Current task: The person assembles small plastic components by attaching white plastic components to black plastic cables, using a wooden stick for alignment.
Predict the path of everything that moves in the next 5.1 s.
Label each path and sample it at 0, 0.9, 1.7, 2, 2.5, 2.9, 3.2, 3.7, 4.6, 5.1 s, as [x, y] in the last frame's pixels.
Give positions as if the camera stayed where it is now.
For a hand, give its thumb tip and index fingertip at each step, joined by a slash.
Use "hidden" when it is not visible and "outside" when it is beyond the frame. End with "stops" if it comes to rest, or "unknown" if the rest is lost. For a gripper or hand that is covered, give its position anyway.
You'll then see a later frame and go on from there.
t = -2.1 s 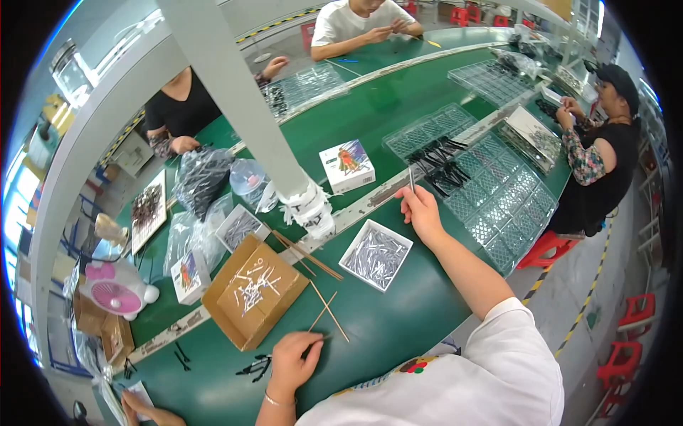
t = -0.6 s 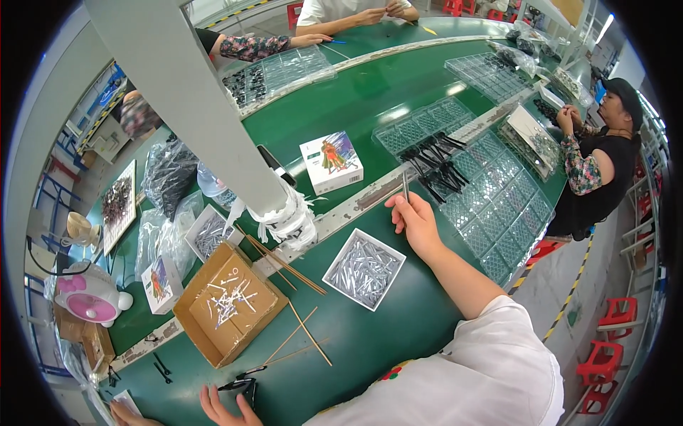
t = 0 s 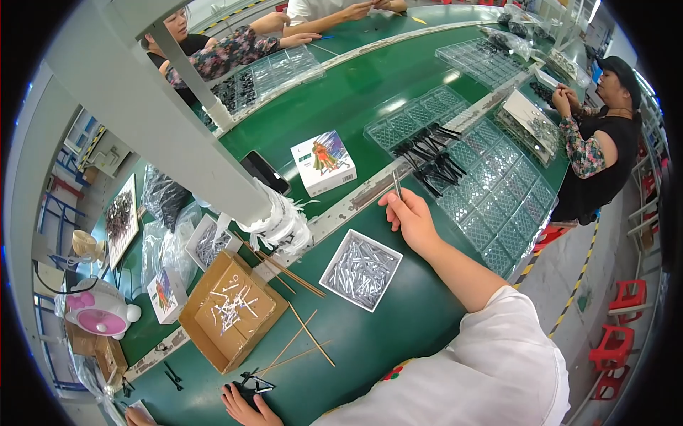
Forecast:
metal tweezers: [397, 187] [396, 199] [402, 218] stops
black plastic stem with round end: [252, 383] [224, 386] [293, 352] [312, 345] [317, 347] [313, 345] [309, 362] [311, 357] [375, 87] [368, 77]
white backing strip: hidden hidden [291, 351] [312, 347] [314, 357] [310, 354] [310, 358] [310, 363] hidden hidden
left hand: [258, 394]/[234, 385] [239, 398]/[232, 393] [299, 365]/[303, 356] [313, 363]/[319, 355] [306, 363]/[308, 354] [300, 368]/[299, 362] [308, 368]/[304, 365] [302, 366]/[302, 354] [342, 360]/[347, 352] [341, 361]/[345, 351]
right hand: [391, 195]/[384, 204] [400, 205]/[400, 197] [306, 348]/[299, 338] [311, 357]/[303, 353] [316, 364]/[303, 360] [317, 354]/[304, 352] [318, 361]/[310, 362] [315, 366]/[307, 363] [376, 76]/[373, 85] [369, 69]/[366, 77]

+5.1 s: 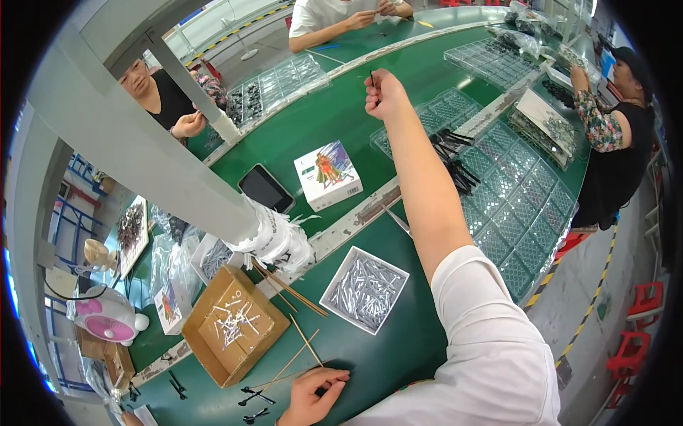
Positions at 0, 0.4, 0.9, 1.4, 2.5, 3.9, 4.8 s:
black plastic stem with round end: [372, 82] [374, 81] [378, 86] [385, 91] [312, 381] [320, 385] [305, 384]
left hand: [343, 381]/[348, 371] [341, 380]/[345, 370] [339, 380]/[344, 370] [339, 379]/[344, 370] [308, 381]/[310, 377] [314, 381]/[307, 360] [311, 385]/[302, 380]
right hand: [372, 73]/[369, 81] [375, 74]/[373, 82] [378, 78]/[377, 88] [384, 83]/[383, 95] [319, 386]/[296, 371] [326, 377]/[315, 377] [326, 378]/[320, 375]

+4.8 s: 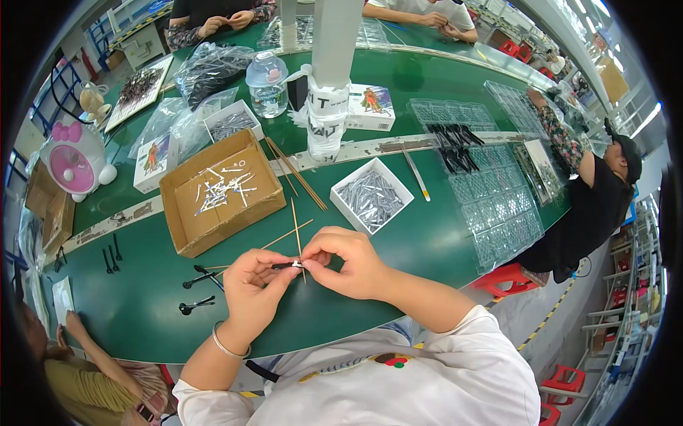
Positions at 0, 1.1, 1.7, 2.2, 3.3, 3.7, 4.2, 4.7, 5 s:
black plastic stem with round end: [286, 265] [292, 270] [293, 268] [290, 268] [280, 255] [237, 236] [230, 246] [229, 254] [248, 250]
white backing strip: [297, 264] [303, 270] [303, 269] [299, 268] [308, 280] [309, 265] [210, 163] hidden hidden
left hand: [291, 270]/[286, 259] [300, 273]/[297, 264] [300, 274]/[296, 263] [297, 273]/[292, 263] [275, 253]/[268, 244] [236, 241]/[227, 228] [228, 250]/[215, 238] [224, 257]/[211, 242] [232, 249]/[230, 236]
right hand: [311, 264]/[308, 258] [312, 270]/[313, 265] [313, 268]/[314, 263] [310, 269]/[311, 263] [317, 282]/[320, 280] [320, 263]/[321, 258] [232, 157]/[225, 149] [373, 181]/[374, 175] [361, 194]/[353, 188]

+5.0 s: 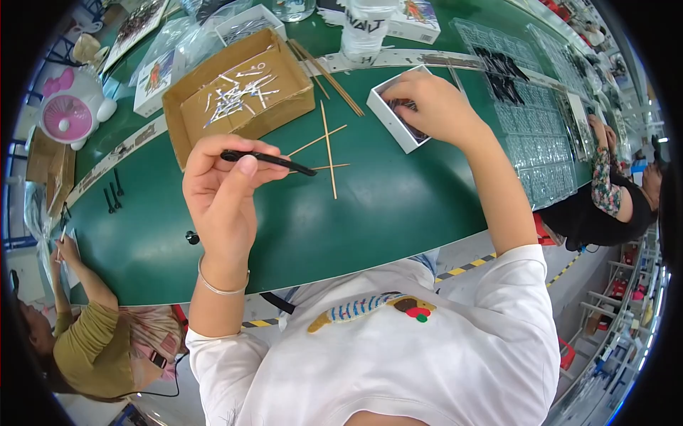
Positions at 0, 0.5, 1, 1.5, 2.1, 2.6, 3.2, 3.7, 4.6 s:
black plastic stem with round end: [269, 160] [287, 178] [306, 181] [328, 190] [309, 193] [308, 195] [312, 164] [313, 169] [316, 172]
thin silver-white strip: hidden hidden [405, 88] [333, 168] [324, 167] [322, 180] [335, 159] [332, 164] [331, 168]
left hand: [248, 159]/[245, 142] [270, 173]/[272, 159] [292, 178]/[294, 166] [317, 191]/[322, 176] [299, 186]/[294, 174] [296, 198]/[294, 184] [303, 172]/[297, 156] [307, 178]/[298, 170] [308, 182]/[303, 173]
right hand: [403, 106]/[393, 98] [418, 99]/[416, 94] [409, 90]/[412, 89] [342, 165]/[348, 158] [344, 175]/[346, 169] [341, 181]/[340, 172] [357, 160]/[354, 149] [356, 164]/[353, 152] [357, 166]/[352, 156]

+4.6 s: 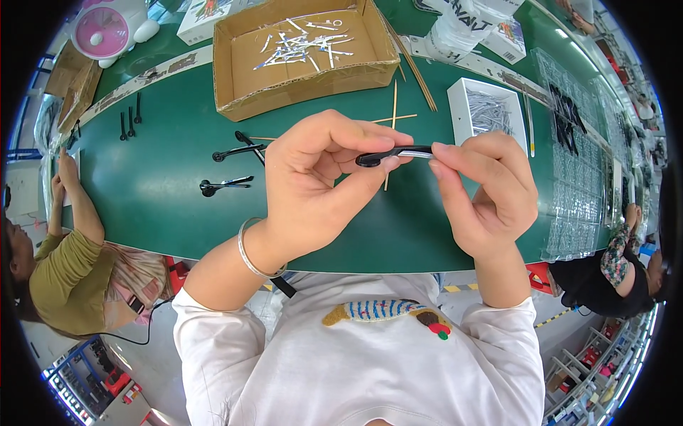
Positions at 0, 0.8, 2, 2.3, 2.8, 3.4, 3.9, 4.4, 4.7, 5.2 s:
black plastic stem with round end: [395, 153] [396, 149] [378, 153] [384, 156] [381, 154] [391, 150] [394, 154] [391, 153] [399, 142] [397, 151]
thin silver-white strip: [414, 154] [415, 150] [387, 153] [389, 156] [389, 155] [396, 150] [401, 156] [398, 154] [415, 145] [411, 153]
left hand: [380, 161]/[382, 149] [392, 163]/[387, 143] [373, 150]/[381, 146] [375, 153]/[379, 155] [371, 148]/[370, 156] [365, 143]/[367, 149] [372, 148]/[369, 152] [370, 152]/[369, 151] [382, 145]/[383, 146] [382, 158]/[382, 156]
right hand: [438, 161]/[445, 150] [436, 158]/[446, 150] [412, 166]/[415, 152] [411, 169]/[412, 156] [413, 165]/[418, 152] [431, 161]/[431, 153] [435, 169]/[434, 160] [443, 154]/[438, 145] [454, 143]/[447, 137] [451, 145]/[447, 142]

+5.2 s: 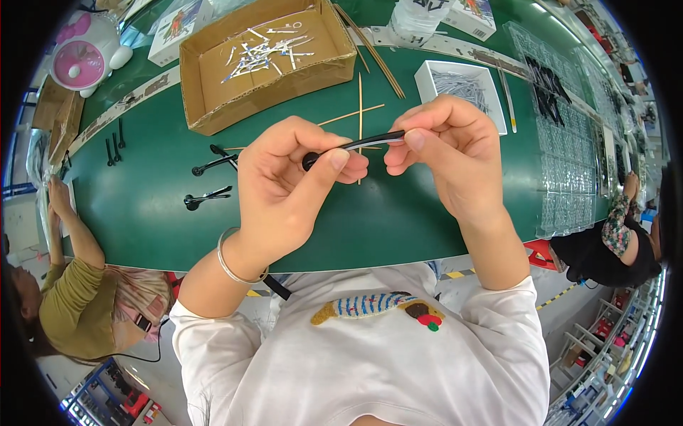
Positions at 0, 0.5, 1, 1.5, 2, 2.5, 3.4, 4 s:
black plastic stem with round end: [354, 145] [354, 150] [353, 162] [345, 154] [352, 163] [353, 166] [360, 174] [360, 176]
thin silver-white strip: [369, 145] [371, 150] [377, 158] [363, 149] [369, 157] [370, 159] hidden hidden
left hand: [340, 154]/[340, 151] [343, 161]/[342, 155] [340, 173]/[340, 163] [331, 171]/[325, 159] [339, 177]/[333, 165] [342, 179]/[333, 169] [335, 187]/[332, 175] [338, 189]/[335, 177]
right hand: [411, 130]/[406, 128] [409, 142]/[410, 133] [405, 146]/[405, 133] [399, 157]/[406, 131] [399, 154]/[406, 137] [403, 153]/[407, 139] [401, 161]/[412, 141] [405, 154]/[410, 139]

